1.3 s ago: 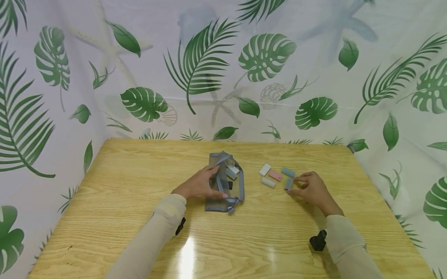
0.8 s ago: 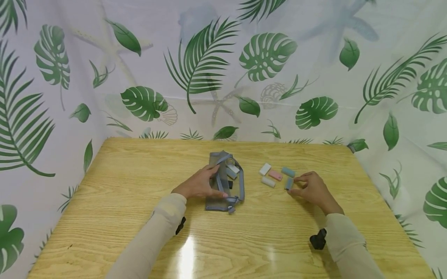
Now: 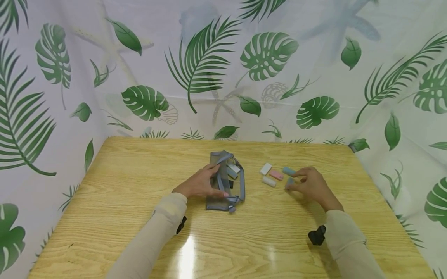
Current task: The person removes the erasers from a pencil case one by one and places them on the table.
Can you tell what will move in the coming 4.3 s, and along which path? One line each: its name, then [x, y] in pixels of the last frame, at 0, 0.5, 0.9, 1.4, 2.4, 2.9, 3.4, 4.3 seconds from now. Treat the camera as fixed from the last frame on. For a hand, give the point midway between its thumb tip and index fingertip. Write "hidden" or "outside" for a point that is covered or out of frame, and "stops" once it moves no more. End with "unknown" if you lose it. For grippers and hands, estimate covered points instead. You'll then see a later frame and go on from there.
right hand: [289, 178] [284, 174] [280, 172] [269, 171] [251, 175] [244, 179] [240, 182] [238, 182]

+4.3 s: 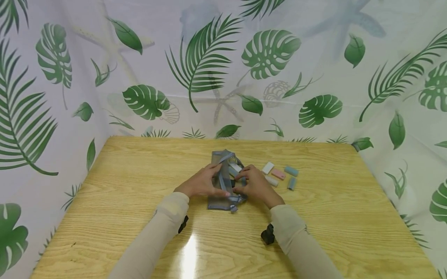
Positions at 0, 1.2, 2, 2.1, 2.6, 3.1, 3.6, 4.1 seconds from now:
black eraser: [233, 184] [235, 182] [244, 182] [247, 181] [257, 181] [264, 184] [267, 188] [270, 189]
right hand: [240, 181] [243, 180] [255, 179] [257, 178] [267, 179] [274, 182] [277, 185] [279, 187]

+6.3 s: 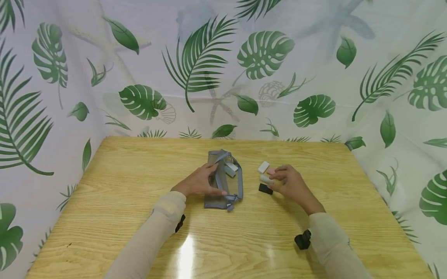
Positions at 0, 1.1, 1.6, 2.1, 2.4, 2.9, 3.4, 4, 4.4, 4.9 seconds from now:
grey-blue eraser: [230, 171] [230, 171] [230, 171] [230, 171] [230, 172] [230, 171] [230, 171] [232, 173] [236, 173] [247, 172]
right hand: [272, 179] [251, 173] [244, 173] [241, 174] [240, 174] [239, 173] [240, 173] [242, 173] [245, 173] [257, 172]

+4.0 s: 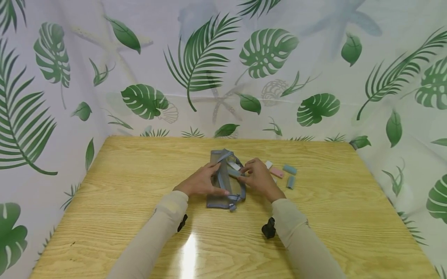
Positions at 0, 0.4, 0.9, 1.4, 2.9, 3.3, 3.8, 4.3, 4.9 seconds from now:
grey-blue eraser: [235, 173] [238, 173] [250, 172] [266, 175] [285, 190] stops
right hand: [245, 173] [248, 173] [260, 172] [275, 175] [293, 188] [293, 190] [293, 190] [293, 190] [293, 183]

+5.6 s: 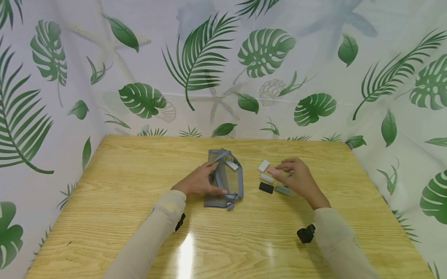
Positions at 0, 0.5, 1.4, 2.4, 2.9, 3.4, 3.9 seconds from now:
right hand: [277, 170] [263, 167] [248, 164] [240, 166] stops

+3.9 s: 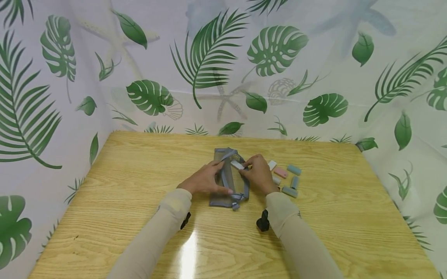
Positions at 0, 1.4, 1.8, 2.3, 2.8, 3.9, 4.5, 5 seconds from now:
white eraser: [237, 165] [248, 170] [256, 171] [263, 178] [267, 187] [272, 196] stops
right hand: [247, 167] [258, 170] [265, 171] [273, 178] [277, 186] [281, 195] stops

